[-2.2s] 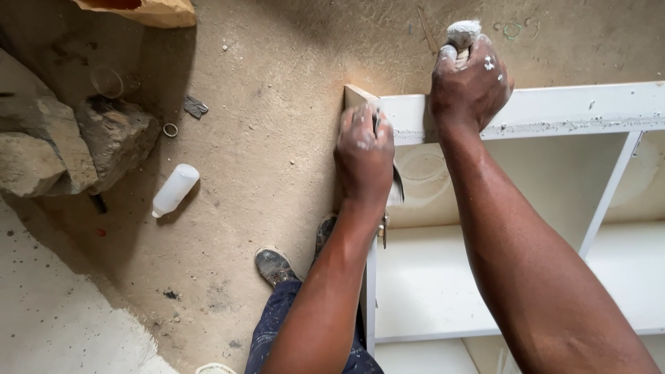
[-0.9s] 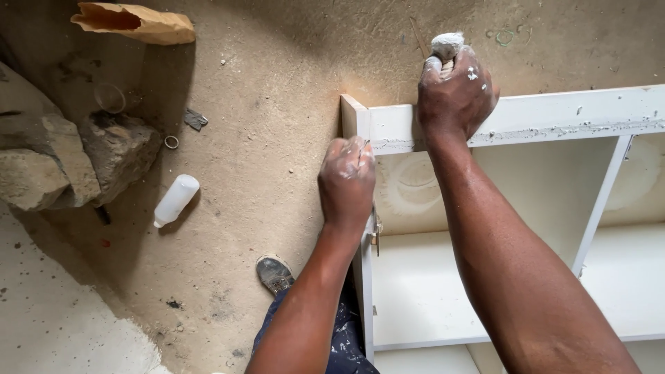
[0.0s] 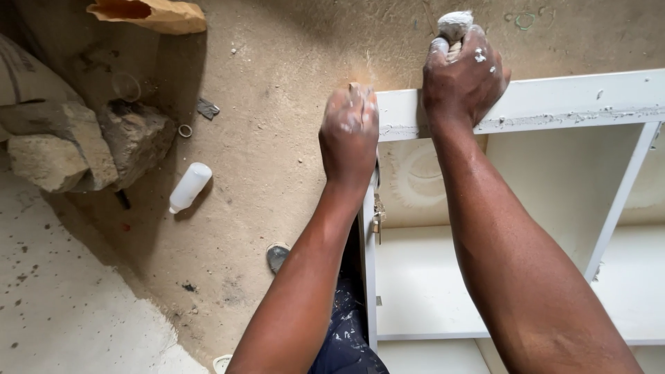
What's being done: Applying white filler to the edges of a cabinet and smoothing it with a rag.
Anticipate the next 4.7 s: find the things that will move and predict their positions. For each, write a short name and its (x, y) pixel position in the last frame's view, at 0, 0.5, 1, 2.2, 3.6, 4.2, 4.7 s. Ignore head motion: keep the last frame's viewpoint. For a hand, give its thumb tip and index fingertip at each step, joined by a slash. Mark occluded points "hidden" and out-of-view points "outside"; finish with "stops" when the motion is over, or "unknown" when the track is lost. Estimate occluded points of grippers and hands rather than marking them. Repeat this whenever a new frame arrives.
rag wad with white filler: (454, 26) (455, 30) (453, 29) (452, 29) (450, 43) (452, 36) (428, 32)
folded gray-pink sandpaper: (359, 99) (347, 84) (336, 70) (354, 96) hidden hidden (311, 120)
left hand: (367, 97)/(364, 110) (322, 41)/(330, 33) (344, 57)/(348, 62) (378, 96)/(369, 91) (381, 74)/(363, 74) (364, 62)/(357, 78) (325, 124)/(337, 127)
right hand: (440, 46)/(470, 33) (441, 51)/(471, 36) (441, 47)/(460, 42) (439, 44)/(455, 44) (438, 55)/(453, 65) (439, 51)/(454, 59) (427, 53)/(421, 59)

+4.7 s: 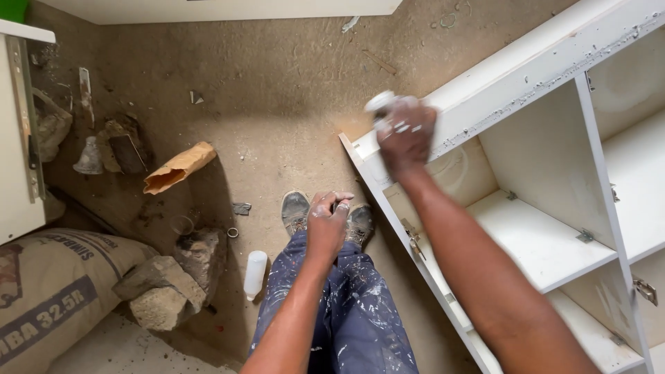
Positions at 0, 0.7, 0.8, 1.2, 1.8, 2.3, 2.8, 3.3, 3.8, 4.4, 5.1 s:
rag wad with white filler: (381, 105) (338, 224) (336, 222) (338, 209) (322, 83) (376, 116) (386, 113) (388, 113) (385, 112) (374, 118) (375, 116)
folded gray-pink sandpaper: (335, 207) (355, 294) (357, 290) (367, 251) (330, 236) (390, 175) (403, 191) (429, 186) (404, 170) (482, 116) (414, 169)
left hand: (345, 205)/(354, 201) (340, 224)/(347, 223) (336, 225)/(342, 221) (330, 204)/(335, 197) (329, 95)/(335, 87) (376, 131)/(370, 134) (386, 124)/(379, 127) (389, 121)/(382, 124) (386, 123)/(380, 125) (372, 132)/(366, 136) (378, 123)/(367, 124)
right hand: (388, 118)/(386, 123) (344, 259)/(349, 221) (345, 260)/(366, 223) (368, 261)/(364, 245) (368, 248)/(326, 211) (408, 188)/(418, 194) (424, 192)/(434, 196) (440, 187)/(446, 185) (400, 167)/(422, 182) (479, 123)/(513, 133) (423, 183)/(444, 174)

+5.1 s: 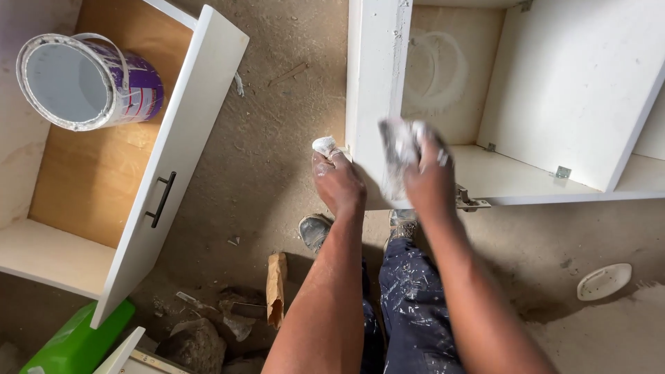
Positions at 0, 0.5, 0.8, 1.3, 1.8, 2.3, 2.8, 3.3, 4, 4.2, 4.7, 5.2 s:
folded gray-pink sandpaper: (396, 154) (410, 150) (402, 198) (397, 201) (391, 165) (388, 182) (395, 159) (397, 127) (412, 204) (401, 191) (411, 179) (392, 184)
right hand: (415, 157)/(424, 127) (400, 164)/(417, 161) (389, 196)/(428, 186) (389, 203)/(396, 200) (385, 175)/(393, 173) (386, 192)/(391, 198) (396, 169)/(401, 169) (395, 137)/(397, 140) (408, 213)/(406, 212) (392, 198)/(405, 195) (410, 187)/(424, 183) (385, 188)/(396, 187)

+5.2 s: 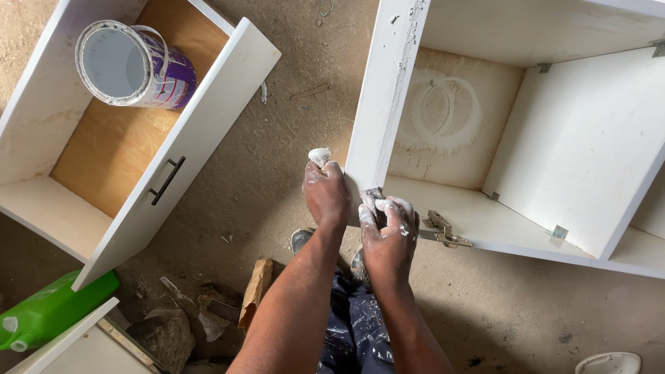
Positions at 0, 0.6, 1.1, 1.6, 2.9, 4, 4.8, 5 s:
folded gray-pink sandpaper: (374, 203) (382, 201) (382, 192) (363, 218) (357, 217) (378, 156) (359, 257) (378, 224)
left hand: (327, 165)/(326, 172) (329, 165)/(328, 171) (329, 166)/(330, 172) (329, 165)/(330, 172) (327, 146)/(320, 166) (327, 145)/(320, 163) (324, 146)/(321, 167) (320, 150)/(318, 170)
right hand: (367, 205)/(378, 206) (377, 194)/(388, 194) (379, 187)/(383, 194) (362, 218)/(361, 220) (358, 221)/(357, 220) (379, 155)/(376, 159) (359, 264)/(360, 259) (373, 226)/(383, 220)

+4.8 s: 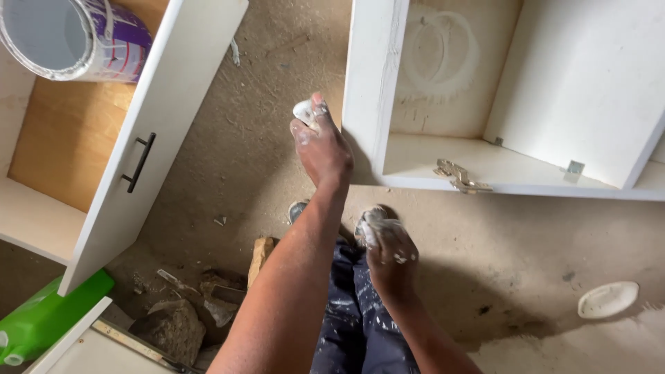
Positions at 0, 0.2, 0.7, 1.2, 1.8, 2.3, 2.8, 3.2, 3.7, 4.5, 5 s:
rag wad with white filler: (306, 113) (304, 113) (307, 114) (309, 117) (313, 112) (314, 114) (312, 111) (313, 113) (331, 88) (326, 62) (320, 50)
folded gray-pink sandpaper: (372, 223) (392, 182) (410, 9) outside outside outside outside outside outside (389, 33) (387, 69)
left hand: (320, 98)/(317, 126) (315, 102)/(315, 130) (324, 93)/(300, 123) (335, 127)/(321, 96) (336, 84)/(303, 118) (326, 90)/(304, 124) (322, 96)/(318, 125) (325, 95)/(305, 124) (358, 84)/(337, 90) (357, 54)/(336, 78) (339, 42)/(331, 71)
right hand: (372, 230)/(373, 225) (387, 185)/(398, 176) (413, 16)/(418, 9) outside/(407, 8) outside outside outside outside outside (392, 42)/(390, 31) (389, 81)/(389, 66)

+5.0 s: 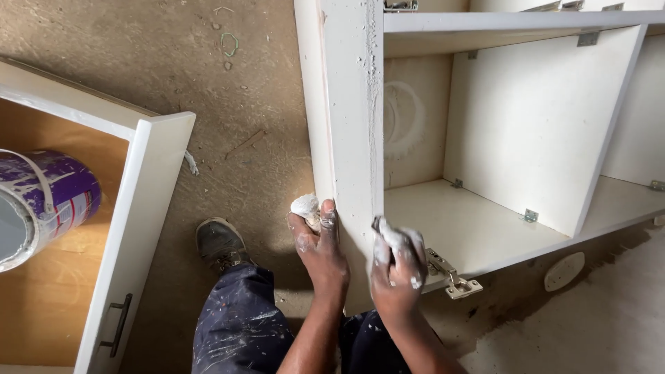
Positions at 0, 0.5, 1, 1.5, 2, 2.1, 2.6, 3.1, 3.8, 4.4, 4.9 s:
rag wad with white filler: (306, 210) (310, 210) (309, 209) (297, 221) (301, 281) (299, 265) (296, 286) (309, 288) hidden hidden hidden
folded gray-pink sandpaper: (380, 229) (382, 232) (371, 211) (387, 117) (423, 244) (406, 232) (389, 260) (438, 247) outside hidden hidden
left hand: (326, 206)/(319, 221) (329, 207)/(321, 216) (328, 205)/(323, 213) (314, 217)/(314, 222) (317, 288)/(319, 282) (315, 274)/(317, 262) (311, 280)/(311, 282) (324, 289)/(325, 288) unknown
right hand: (384, 239)/(383, 228) (384, 241)/(383, 233) (371, 222)/(383, 218) (376, 120)/(390, 112) (396, 253)/(419, 226) (373, 264)/(400, 203) (373, 289)/(397, 236) (430, 258)/(441, 229) unknown

